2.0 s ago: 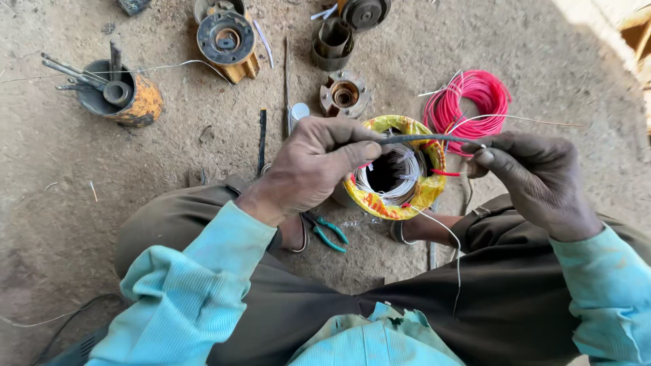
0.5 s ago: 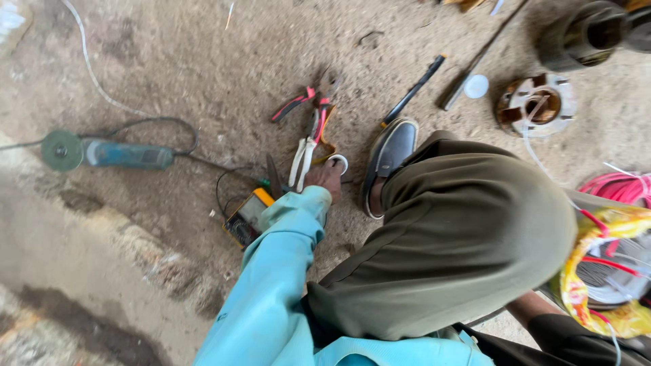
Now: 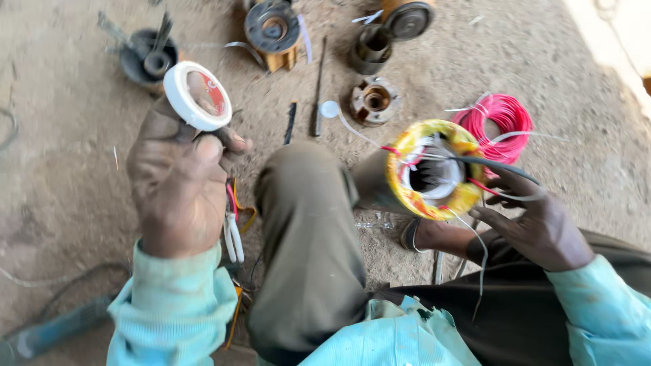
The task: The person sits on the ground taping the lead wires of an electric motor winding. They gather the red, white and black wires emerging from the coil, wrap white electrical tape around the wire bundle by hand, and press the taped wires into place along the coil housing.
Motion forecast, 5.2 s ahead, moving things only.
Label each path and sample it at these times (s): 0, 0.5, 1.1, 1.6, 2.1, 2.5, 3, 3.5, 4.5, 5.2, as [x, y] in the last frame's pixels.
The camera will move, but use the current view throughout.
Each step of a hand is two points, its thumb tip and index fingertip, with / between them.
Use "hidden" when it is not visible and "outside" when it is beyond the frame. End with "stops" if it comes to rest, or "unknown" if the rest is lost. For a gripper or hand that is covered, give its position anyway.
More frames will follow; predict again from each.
white electrical tape roll: [198, 96] [398, 235] [379, 258] [431, 249] [456, 255] [445, 251] [354, 146] [367, 133] [366, 127] [463, 230]
black-sleeved lead wire bundle: [493, 165] [471, 172] [471, 172] [471, 172] [471, 172] [471, 172] [441, 174] [463, 181] [450, 162] [445, 173]
left hand: [214, 156]/[211, 112] [386, 304]/[395, 230] [363, 315]/[379, 258] [427, 280]/[435, 254] [465, 286]/[468, 263] [439, 270]/[434, 252] [360, 158]/[364, 145] [376, 144]/[382, 136] [366, 135]/[376, 133] [463, 254]/[465, 239]
right hand: [484, 216]/[490, 167] [461, 281]/[453, 255] [420, 284]/[409, 271] [437, 265]/[440, 240] [476, 268]/[482, 256] [501, 260]/[498, 258] [501, 126]/[490, 122] [455, 121]/[451, 124] [502, 142]/[491, 136] [495, 222]/[491, 209]

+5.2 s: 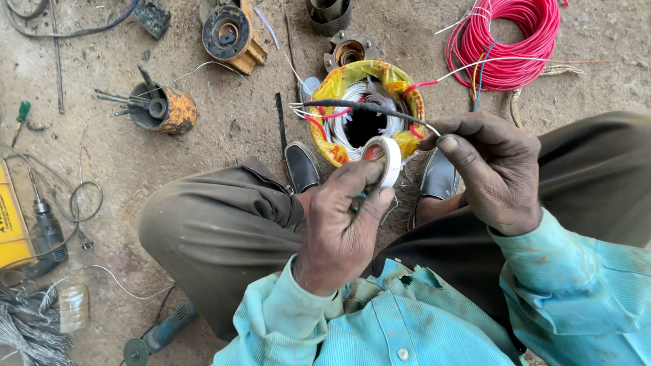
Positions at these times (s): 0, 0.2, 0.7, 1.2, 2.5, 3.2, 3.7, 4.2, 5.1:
white electrical tape roll: [381, 163] [398, 142] [407, 132] [404, 132] [390, 141] [396, 70] [444, 95] hidden hidden
black-sleeved lead wire bundle: [366, 107] [358, 113] [356, 117] [355, 112] [343, 107] [404, 112] [403, 111] [403, 109] [405, 102]
left hand: [386, 189]/[390, 172] [402, 168]/[406, 149] [413, 160]/[418, 140] [412, 162]/[416, 134] [396, 163]/[393, 138] [412, 93]/[387, 104] [445, 156]/[432, 104] [412, 84]/[381, 92] [405, 82]/[379, 99]
right hand: [444, 140]/[437, 126] [437, 149]/[435, 113] [431, 154]/[426, 123] [433, 149]/[427, 128] [422, 143]/[417, 129] [404, 120]/[411, 111] [419, 114]/[402, 107] [407, 116]/[407, 102] [405, 114]/[411, 97]

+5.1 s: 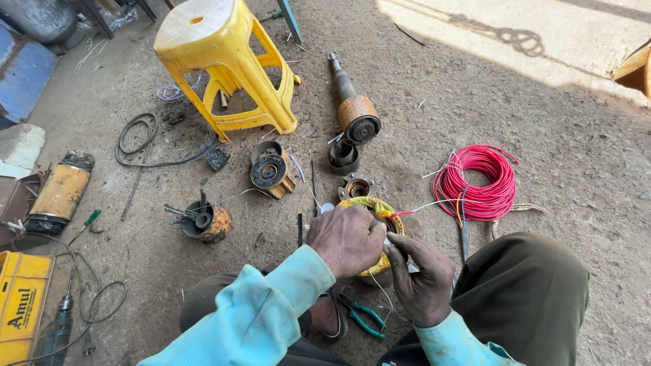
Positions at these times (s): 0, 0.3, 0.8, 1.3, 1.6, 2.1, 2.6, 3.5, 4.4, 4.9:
white electrical tape roll: hidden [388, 251] [379, 242] [383, 218] [379, 247] [386, 237] [393, 228] [380, 210] [371, 247] [380, 225]
left hand: [386, 225]/[370, 235] [405, 272]/[390, 241] [389, 227]/[371, 230] [392, 225]/[376, 231] [400, 249]/[377, 233] [387, 221]/[373, 233] [404, 274]/[390, 236] [396, 224]/[380, 227] [379, 223]/[366, 233] [391, 230]/[379, 237]
right hand: [389, 247]/[392, 236] [394, 245]/[384, 242] [391, 245]/[390, 236] [394, 243]/[397, 234] [405, 235]/[397, 227] [394, 240]/[396, 231] [402, 242]/[393, 234] [393, 243]/[395, 233] [390, 249]/[391, 239] [388, 251]/[391, 240]

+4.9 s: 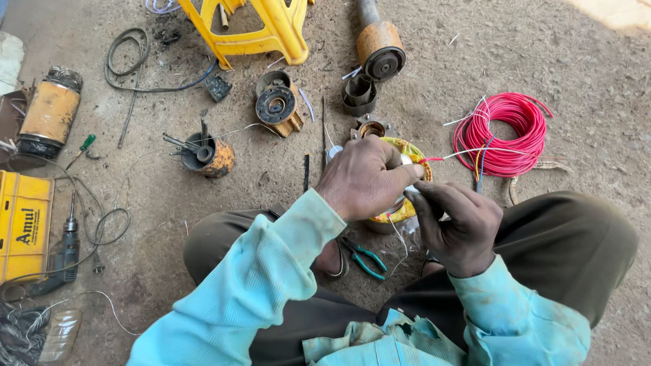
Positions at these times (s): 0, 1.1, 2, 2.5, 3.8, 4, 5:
white electrical tape roll: [405, 165] [396, 174] [399, 132] hidden [396, 175] hidden hidden
black-sleeved lead wire bundle: [411, 190] [411, 183] [404, 179] [395, 164] [399, 165] [399, 156] hidden
left hand: [418, 171]/[402, 178] [417, 211]/[409, 174] [417, 161]/[401, 149] [398, 174]/[381, 169] [401, 141]/[397, 155] [383, 146]/[373, 153] [424, 163]/[403, 129]
right hand: [412, 193]/[417, 181] [413, 193]/[408, 178] [411, 180]/[410, 166] [412, 167]/[410, 165] [406, 169]/[410, 154] [406, 163]/[404, 157] [426, 129]/[424, 121]

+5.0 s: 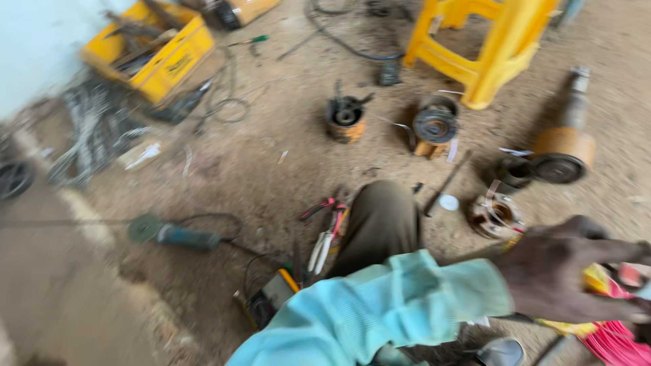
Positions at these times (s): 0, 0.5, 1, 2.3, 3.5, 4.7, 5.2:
white electrical tape roll: hidden hidden [606, 250] [581, 301] [604, 258] hidden [582, 244]
black-sleeved lead wire bundle: hidden hidden [600, 285] [570, 279] [556, 266] [585, 268] [578, 286]
left hand: [633, 325]/[624, 275] [613, 277]/[598, 259] [634, 275]/[607, 269] [602, 321]/[581, 305] [617, 293]/[608, 266] [583, 245]/[569, 252] [600, 274]/[589, 269]
right hand: [616, 282]/[613, 271] [609, 267]/[609, 259] [610, 298]/[621, 289] [599, 302]/[592, 293] [594, 309]/[595, 289] [598, 284]/[601, 277] [580, 298]/[593, 283]

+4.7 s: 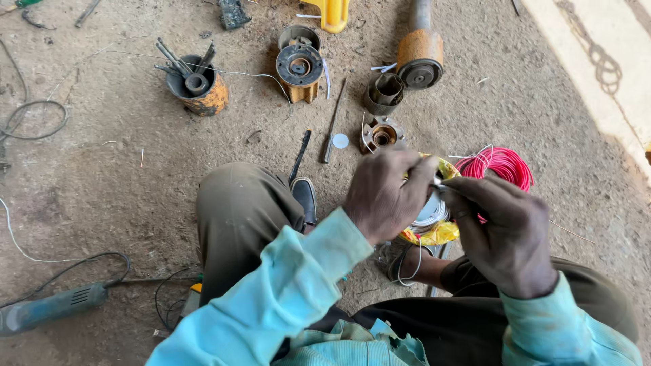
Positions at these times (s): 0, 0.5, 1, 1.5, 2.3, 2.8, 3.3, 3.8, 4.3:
white electrical tape roll: hidden [430, 160] [428, 208] [423, 198] [427, 197] [419, 155] [414, 201] [426, 159] [413, 174]
black-sleeved lead wire bundle: [437, 182] [436, 201] [431, 181] [437, 182] [439, 180] [432, 196] [423, 181] [428, 188] hidden
left hand: [432, 159]/[425, 168] [448, 186]/[441, 182] [447, 221]/[442, 210] [444, 162]/[432, 189] [447, 160]/[441, 185] [436, 181]/[436, 166] [422, 194]/[412, 196] [444, 161]/[443, 182] [422, 196]/[430, 189]
right hand: [450, 193]/[450, 186] [440, 211]/[445, 194] [452, 189]/[449, 181] [442, 187]/[446, 174] [448, 186]/[449, 169] [445, 199]/[440, 187] [436, 187]/[440, 186] [439, 185]/[445, 179] [440, 181]/[439, 185]

